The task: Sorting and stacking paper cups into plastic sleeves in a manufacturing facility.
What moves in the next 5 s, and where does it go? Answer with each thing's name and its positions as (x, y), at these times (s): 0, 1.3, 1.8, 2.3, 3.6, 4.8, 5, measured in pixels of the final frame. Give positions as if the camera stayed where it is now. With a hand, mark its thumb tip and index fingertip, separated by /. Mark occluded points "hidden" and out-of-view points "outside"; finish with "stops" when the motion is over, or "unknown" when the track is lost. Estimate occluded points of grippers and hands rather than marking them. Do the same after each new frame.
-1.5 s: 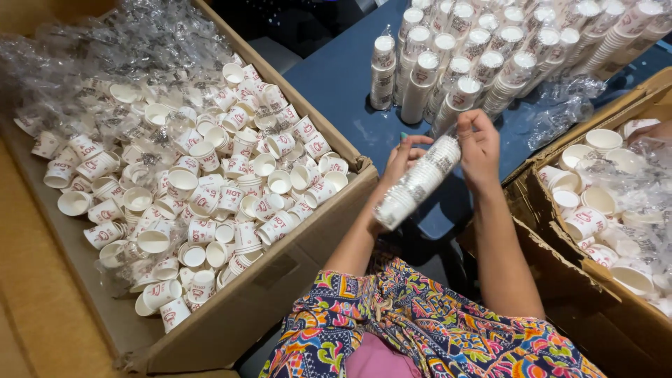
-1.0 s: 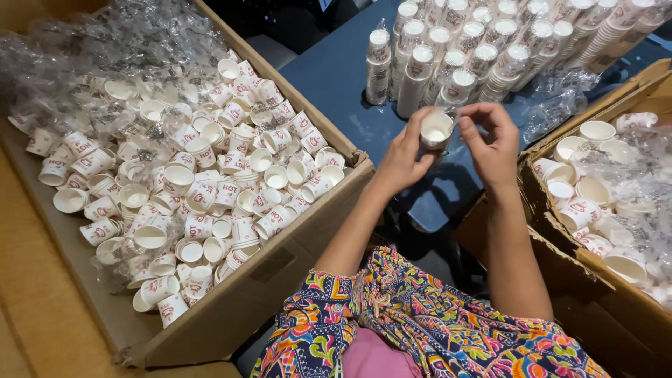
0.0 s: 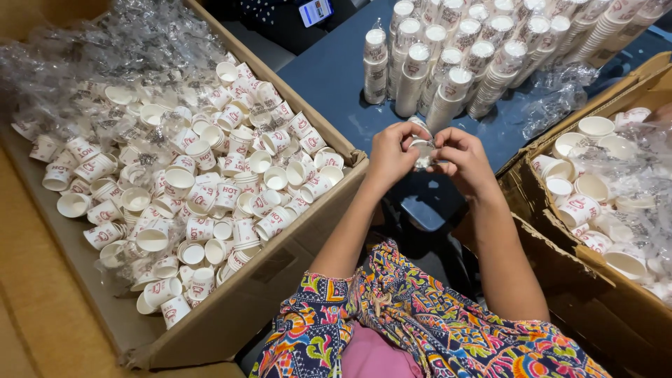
stack of paper cups in a plastic sleeve: (420, 147) (456, 131) (467, 123) (500, 123) hidden hidden hidden
left hand: (412, 147)/(423, 134) (411, 163)/(418, 125) (413, 148)/(411, 141) (429, 139)/(420, 118) (161, 190)/(145, 180) (180, 156)/(163, 143) (170, 156)/(161, 155)
right hand: (437, 150)/(438, 143) (466, 138)/(450, 128) (456, 137)/(465, 117) (464, 139)/(503, 127) (357, 115)/(355, 96) (181, 157)/(153, 135) (194, 150)/(170, 130)

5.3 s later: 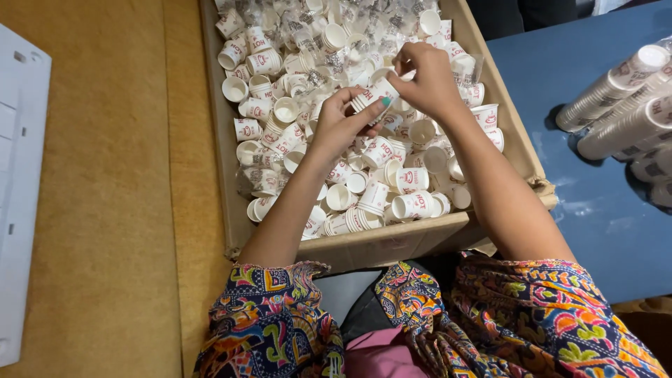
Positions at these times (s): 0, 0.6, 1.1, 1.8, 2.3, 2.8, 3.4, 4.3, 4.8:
unwrapped stack of white paper cups: (374, 99) (358, 93) (354, 88) (360, 93) (333, 82) (369, 100) (346, 86) (357, 92) (364, 109)
white paper cup with red print: (384, 79) (373, 64) hidden hidden hidden hidden hidden hidden hidden
white paper cup with red print: hidden hidden hidden hidden hidden hidden hidden (400, 69) (378, 83)
left hand: (381, 103)/(373, 100) (354, 86)/(358, 83) (353, 82)/(356, 86) (353, 90)/(365, 88) (322, 74)/(337, 76) (355, 89)/(366, 90) (344, 78)/(350, 77) (351, 80)/(362, 86) (367, 90)/(364, 84)
right hand: (390, 80)/(399, 74) (410, 65)/(401, 49) (387, 83)/(381, 63) (382, 82)/(382, 75) (353, 108)/(342, 79) (394, 42)/(399, 42) (411, 12)/(420, 10) (395, 86)/(394, 79) (393, 92)/(354, 58)

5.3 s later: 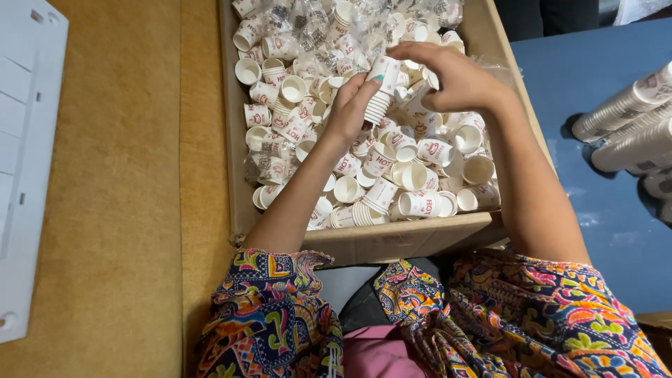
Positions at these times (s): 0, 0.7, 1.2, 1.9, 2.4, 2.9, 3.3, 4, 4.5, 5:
unwrapped stack of white paper cups: (380, 89) (391, 100) (375, 69) (366, 62) (336, 63) (342, 88) (348, 79) (375, 97) (370, 91) (392, 112)
white paper cup with red print: hidden hidden hidden hidden hidden hidden hidden hidden (438, 57) (430, 87)
left hand: (377, 79)/(388, 81) (387, 75)/(392, 75) (362, 49)/(375, 66) (356, 45)/(366, 61) (310, 48)/(331, 52) (328, 69)/(357, 69) (328, 57)/(354, 63) (361, 76)/(386, 71) (351, 70)/(379, 75) (390, 93)/(401, 102)
right hand: (431, 91)/(390, 54) (425, 68)/(419, 67) (462, 28)/(445, 27) (402, 22)/(401, 28) (393, 74)/(398, 71) (427, 88)/(435, 86) (423, 79)/(418, 64) (426, 89)/(423, 80) (454, 36)/(451, 43) (416, 98)/(401, 59)

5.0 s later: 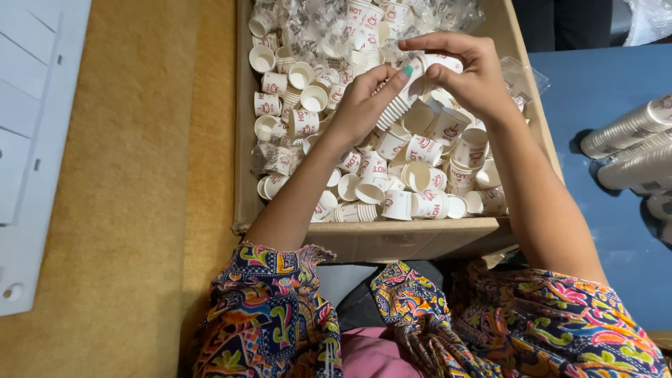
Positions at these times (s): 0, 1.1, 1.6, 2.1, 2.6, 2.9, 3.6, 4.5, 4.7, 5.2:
unwrapped stack of white paper cups: (401, 94) (403, 99) (366, 60) (397, 88) (383, 74) (394, 85) (398, 101) (408, 96) (408, 103) (392, 86)
white paper cup with red print: (441, 67) (420, 48) hidden hidden hidden hidden hidden hidden hidden hidden
white paper cup with red print: hidden hidden hidden hidden hidden (442, 67) (423, 68) hidden hidden hidden
white paper cup with red print: hidden hidden hidden hidden hidden hidden hidden (462, 42) (445, 49) hidden
left hand: (401, 75)/(410, 86) (402, 76)/(408, 86) (354, 44)/(373, 49) (391, 70)/(405, 78) (380, 60)/(391, 64) (387, 65)/(397, 75) (404, 78)/(397, 80) (400, 68)/(415, 73) (412, 84)/(421, 93) (386, 63)/(401, 70)
right hand: (428, 76)/(415, 40) (433, 65)/(437, 59) (424, 96)/(408, 65) (434, 64)/(442, 66) (436, 68)/(436, 38) (430, 81)/(439, 61) (430, 59)/(410, 50) (466, 39)/(476, 49) (458, 55)/(472, 60) (432, 66)/(429, 63)

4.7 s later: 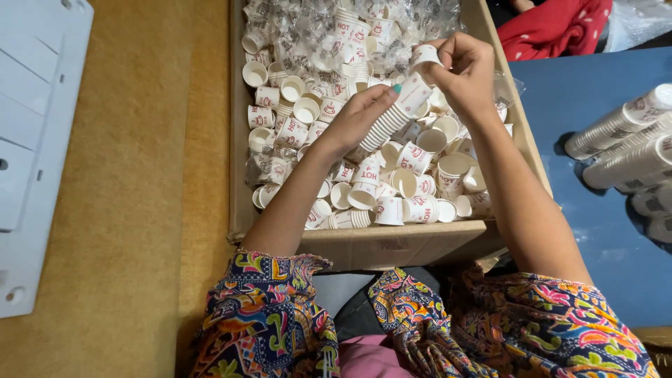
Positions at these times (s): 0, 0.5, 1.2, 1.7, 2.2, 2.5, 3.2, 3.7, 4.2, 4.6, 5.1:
unwrapped stack of white paper cups: (395, 113) (378, 98) (386, 117) (384, 115) (382, 111) (386, 117) (381, 114) (375, 98) (388, 118) (379, 107) (376, 97)
white paper cup with red print: hidden hidden hidden hidden hidden hidden hidden hidden (418, 69) (399, 67) hidden
left hand: (396, 95)/(406, 103) (371, 78)/(386, 83) (385, 94)/(399, 104) (381, 94)/(396, 101) (379, 91)/(394, 96) (383, 94)/(397, 100) (384, 86)/(395, 91) (372, 78)/(383, 81) (390, 97)/(398, 95) (379, 84)/(388, 82) (370, 77)/(383, 76)
right hand: (437, 67)/(451, 71) (413, 78)/(410, 75) (405, 144)/(404, 129) (402, 153)/(389, 119) (422, 121)/(412, 91) (408, 90)/(404, 68) (403, 92)/(396, 38) (403, 148)/(393, 134) (424, 73)/(438, 72) (419, 74)/(418, 65) (403, 127)/(399, 103)

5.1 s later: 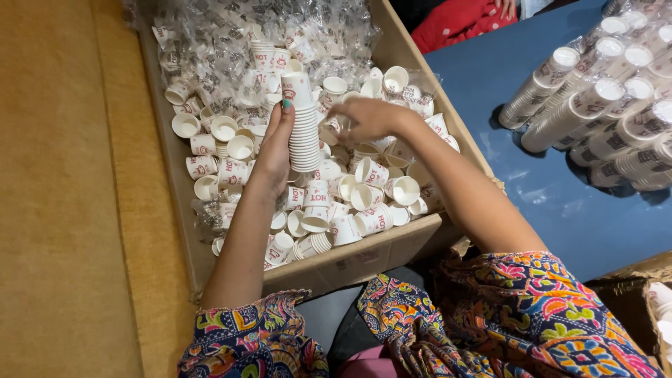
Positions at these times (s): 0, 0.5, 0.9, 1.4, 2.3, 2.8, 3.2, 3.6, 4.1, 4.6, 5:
unwrapped stack of white paper cups: (301, 123) (310, 130) (316, 132) (312, 132) (300, 125) (309, 128) (315, 133) (325, 136) (292, 112) (301, 111) (329, 109)
white paper cup with red print: hidden (347, 110) (339, 85) (317, 91) hidden hidden hidden hidden hidden hidden hidden
white paper cup with red print: hidden hidden hidden hidden hidden (342, 93) (333, 79) (338, 87) hidden hidden hidden
left hand: (288, 107)/(303, 100) (298, 113)/(308, 103) (309, 114)/(314, 104) (305, 113)/(306, 99) (283, 100)/(302, 105) (294, 103)/(314, 110) (306, 108)/(323, 111) (317, 114)/(326, 109) (274, 102)/(278, 85) (286, 115)/(275, 79) (312, 131)/(304, 83)
right hand: (338, 142)/(330, 119) (354, 107)/(354, 100) (349, 78)/(358, 78) (329, 91)/(322, 71) (335, 95)/(333, 72) (339, 121)/(339, 106) (332, 107)/(321, 65) (345, 88)/(326, 67) (317, 128)/(321, 39) (313, 176)/(308, 62) (326, 177)/(352, 85)

